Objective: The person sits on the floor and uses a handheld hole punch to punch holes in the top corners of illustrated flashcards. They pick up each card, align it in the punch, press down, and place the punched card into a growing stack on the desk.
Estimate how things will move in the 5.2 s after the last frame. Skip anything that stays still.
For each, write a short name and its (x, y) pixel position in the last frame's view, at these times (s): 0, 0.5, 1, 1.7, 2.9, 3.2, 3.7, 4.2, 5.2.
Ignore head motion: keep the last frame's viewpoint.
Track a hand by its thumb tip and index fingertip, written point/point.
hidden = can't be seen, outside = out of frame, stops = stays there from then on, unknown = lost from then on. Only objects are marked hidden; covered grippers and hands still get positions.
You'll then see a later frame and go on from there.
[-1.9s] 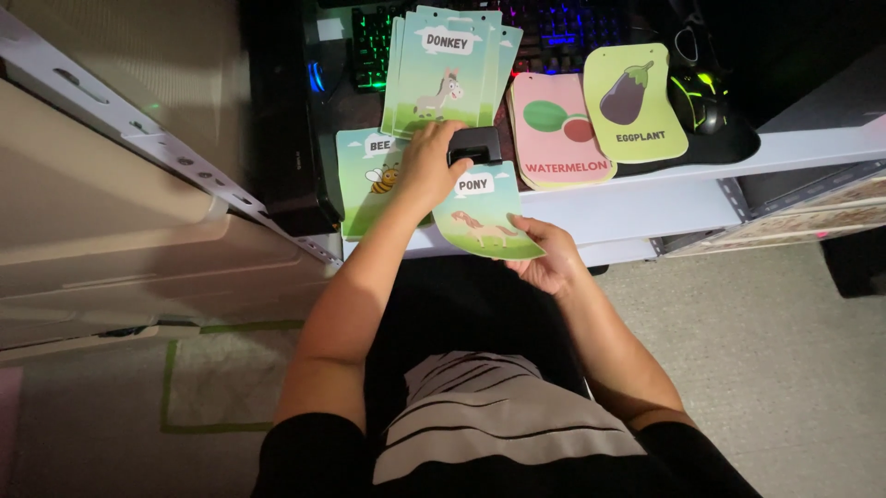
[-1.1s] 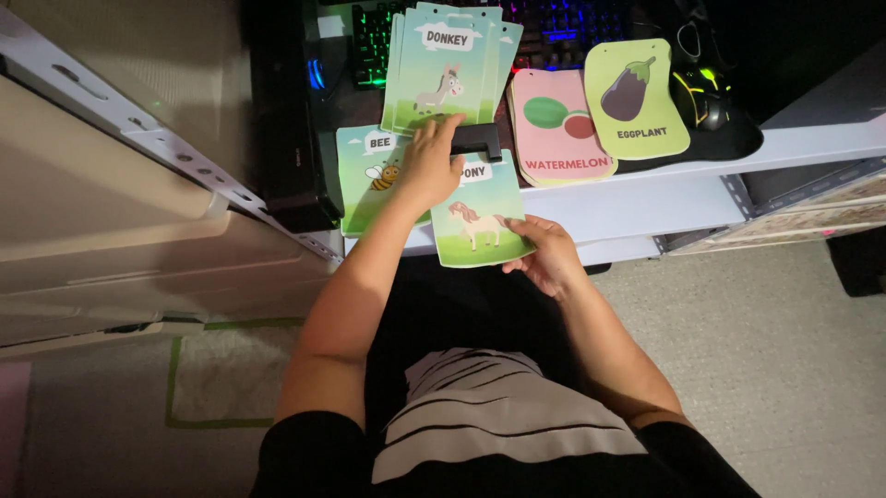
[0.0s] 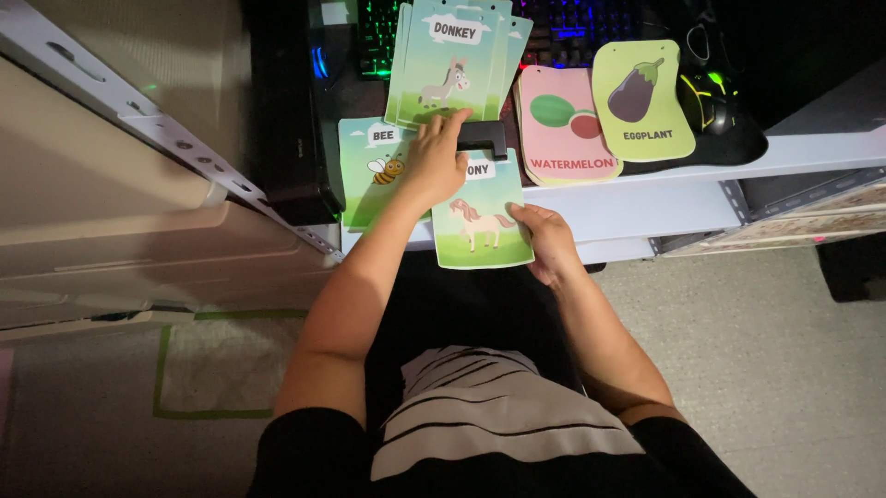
right hand: (514, 211)/(506, 214) (526, 199)/(530, 183) (477, 201)/(473, 168) (487, 197)/(474, 168) (475, 208)/(474, 150) (505, 176)/(484, 152) (508, 139)/(494, 120) (496, 136)/(493, 121) (497, 132)/(494, 116)

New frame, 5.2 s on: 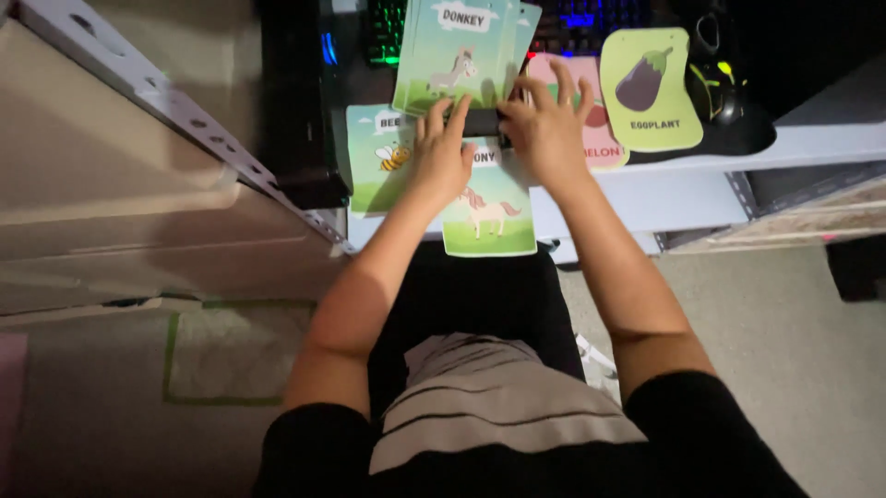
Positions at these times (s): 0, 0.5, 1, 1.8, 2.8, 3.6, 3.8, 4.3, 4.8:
pony flashcard: (487, 198) (481, 212) outside (459, 73) stops
bee flashcard: (386, 159) (386, 159) (386, 159) (386, 159) (395, 162) (397, 160) (414, 180) (495, 247) (484, 276)
black hole punch: (483, 126) (485, 146) stops
left hand: (473, 145)/(466, 97) (475, 255)/(472, 254) outside (434, 223)/(444, 187) (428, 222)/(428, 189) (423, 192)/(419, 187) (409, 191)/(405, 188) (484, 312)/(488, 305) (478, 278)/(443, 221)
right hand: (502, 121)/(498, 105) (522, 159)/(521, 145) (513, 162)/(523, 146) (507, 171)/(519, 148) (431, 215)/(429, 201) (436, 211)/(430, 204) (442, 230)/(427, 237) (564, 255)/(457, 226) (465, 306)/(461, 261)

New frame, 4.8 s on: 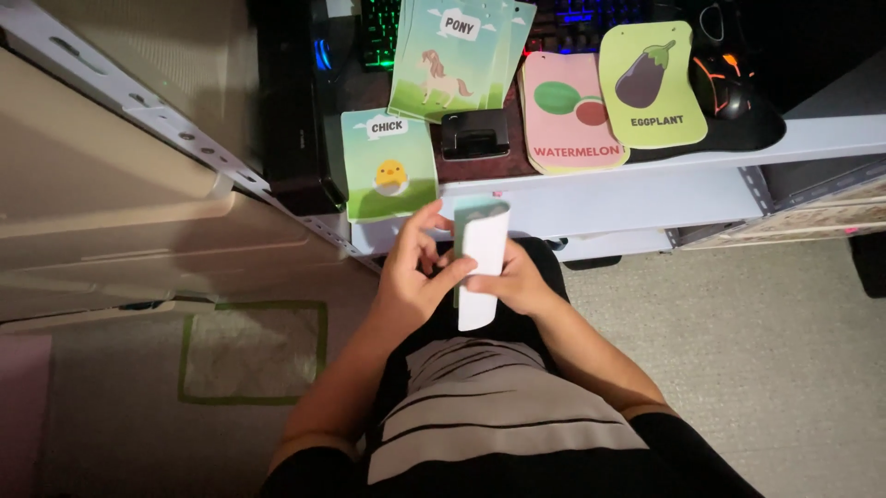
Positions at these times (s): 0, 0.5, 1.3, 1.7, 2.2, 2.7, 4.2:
bee flashcard: (479, 263) (473, 277) (468, 280) (468, 281) (469, 289) (465, 283) (488, 254)
left hand: (470, 263)/(433, 205) (458, 245)/(451, 219) (454, 243)/(450, 221) (454, 242)/(451, 221) (454, 241)/(452, 225) (449, 241)/(446, 224) (449, 236)/(441, 204)
right hand: (458, 293)/(455, 247) (486, 256)/(472, 251) (478, 255)/(468, 257) (478, 255)/(469, 254) (498, 242)/(475, 247) (490, 236)/(476, 242) (538, 224)/(499, 224)

